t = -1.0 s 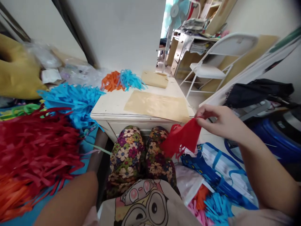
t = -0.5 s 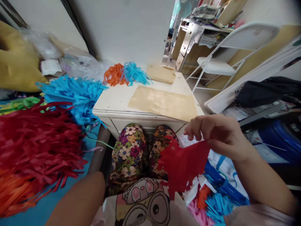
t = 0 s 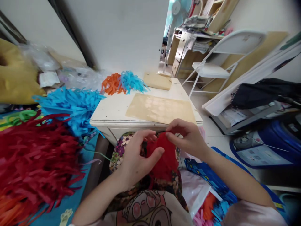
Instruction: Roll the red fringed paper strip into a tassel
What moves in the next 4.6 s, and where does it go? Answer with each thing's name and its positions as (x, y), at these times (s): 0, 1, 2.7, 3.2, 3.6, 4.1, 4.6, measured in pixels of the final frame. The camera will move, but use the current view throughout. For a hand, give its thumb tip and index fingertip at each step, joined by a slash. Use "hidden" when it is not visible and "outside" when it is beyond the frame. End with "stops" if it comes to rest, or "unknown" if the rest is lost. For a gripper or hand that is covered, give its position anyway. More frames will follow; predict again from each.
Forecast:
red fringed paper strip: (163, 157) (158, 158) (157, 153) (173, 145) (162, 130) (156, 113) (147, 112)
left hand: (157, 144)/(153, 131) (151, 142)/(152, 131) (131, 139)/(150, 143) unknown
right hand: (166, 133)/(168, 133) (155, 139)/(161, 144) (178, 148)/(172, 148) (188, 127)/(182, 118) (184, 116)/(180, 114) (193, 121)/(188, 119) (214, 107)/(211, 109)

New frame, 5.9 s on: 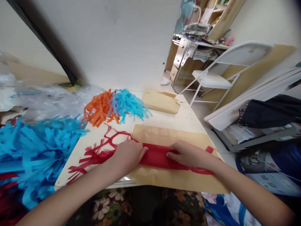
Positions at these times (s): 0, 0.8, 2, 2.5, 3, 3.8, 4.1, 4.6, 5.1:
red fringed paper strip: (156, 156) (158, 155) (155, 153) (156, 150) (153, 148) (149, 147) (153, 147) (157, 147) (155, 148)
left hand: (146, 147)/(138, 152) (146, 143)/(139, 146) (147, 143)/(139, 145) (149, 139)/(147, 138) (150, 148)/(146, 148) (148, 161)/(150, 150) (148, 161)/(150, 150) (160, 177)/(157, 155) (152, 176)/(150, 155)
right hand: (169, 154)/(174, 161) (171, 148)/(179, 158) (171, 147)/(177, 154) (172, 147)/(172, 146) (163, 152)/(163, 150) (137, 182)/(150, 150) (150, 186)/(162, 153) (155, 181)/(161, 153) (153, 182)/(163, 153)

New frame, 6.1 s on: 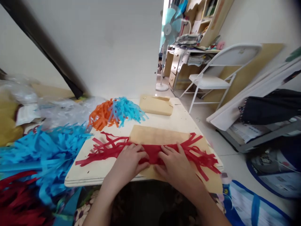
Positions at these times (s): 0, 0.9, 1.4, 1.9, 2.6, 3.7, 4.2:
red fringed paper strip: (152, 153) (146, 153) (144, 155) (150, 158) (145, 158) (148, 160) (147, 160)
left hand: (149, 162)/(148, 161) (144, 161)/(144, 164) (143, 163)/(143, 166) (140, 156)/(135, 161) (139, 156)/(134, 163) (139, 153)/(129, 159) (137, 156)/(141, 154)
right hand: (156, 162)/(158, 159) (151, 164)/(145, 159) (150, 165)/(144, 161) (161, 156)/(161, 162) (149, 161)/(150, 163) (161, 156)/(166, 159) (161, 163)/(156, 157)

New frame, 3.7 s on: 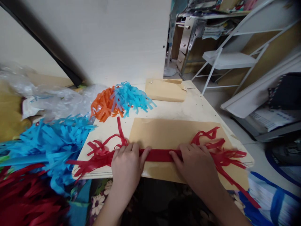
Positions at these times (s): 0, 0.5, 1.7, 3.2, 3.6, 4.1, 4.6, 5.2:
red fringed paper strip: (159, 155) (158, 155) (162, 153) (163, 158) (167, 159) (170, 159) (170, 157) (167, 158)
left hand: (148, 147)/(137, 153) (146, 151)/(150, 148) (167, 174)/(155, 150) (163, 168)/(160, 169) (159, 159)/(156, 164) (158, 156)/(150, 160) (160, 161)/(152, 158) (164, 163)/(163, 164)
right hand: (174, 150)/(180, 154) (175, 159)/(167, 151) (162, 180)/(172, 146) (170, 166)/(167, 170) (177, 162)/(175, 165) (183, 155)/(187, 160) (187, 156)/(190, 159) (173, 163)/(171, 163)

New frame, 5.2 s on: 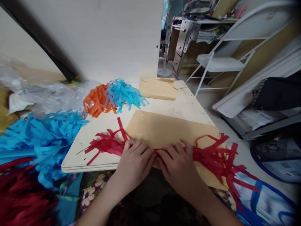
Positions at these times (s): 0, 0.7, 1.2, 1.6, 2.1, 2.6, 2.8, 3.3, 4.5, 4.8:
red fringed paper strip: (156, 151) (161, 152) (161, 151) (159, 149) (153, 149) (155, 149) (159, 148) (155, 152) (150, 153) (153, 152)
left hand: (153, 154)/(153, 156) (147, 148)/(142, 155) (148, 146)/(143, 150) (151, 155)/(153, 150) (150, 165)/(150, 152) (150, 164)/(150, 153) (147, 162)/(150, 152) (149, 157)/(148, 159) (144, 151)/(144, 152) (143, 151)/(141, 152)
right hand: (162, 155)/(160, 155) (176, 149)/(180, 153) (175, 147)/(179, 152) (172, 155)/(165, 150) (164, 158)/(153, 147) (165, 158)/(166, 146) (168, 158)/(173, 143) (161, 158)/(157, 158) (158, 154)/(158, 156) (165, 152)/(165, 154)

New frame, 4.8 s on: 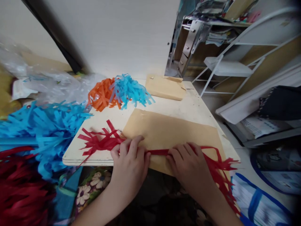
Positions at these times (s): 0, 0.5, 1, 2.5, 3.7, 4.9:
red fringed paper strip: (158, 152) (157, 154) (162, 154) (160, 154) (163, 148) (149, 223)
left hand: (148, 150)/(145, 150) (150, 153)/(150, 153) (150, 151)/(145, 151) (149, 161)/(155, 154) (145, 153)/(154, 146) (144, 215)/(154, 189)
right hand: (170, 153)/(169, 155) (164, 159)/(163, 159) (177, 155)/(179, 160) (166, 169)/(159, 153) (175, 151)/(173, 149) (151, 214)/(149, 211)

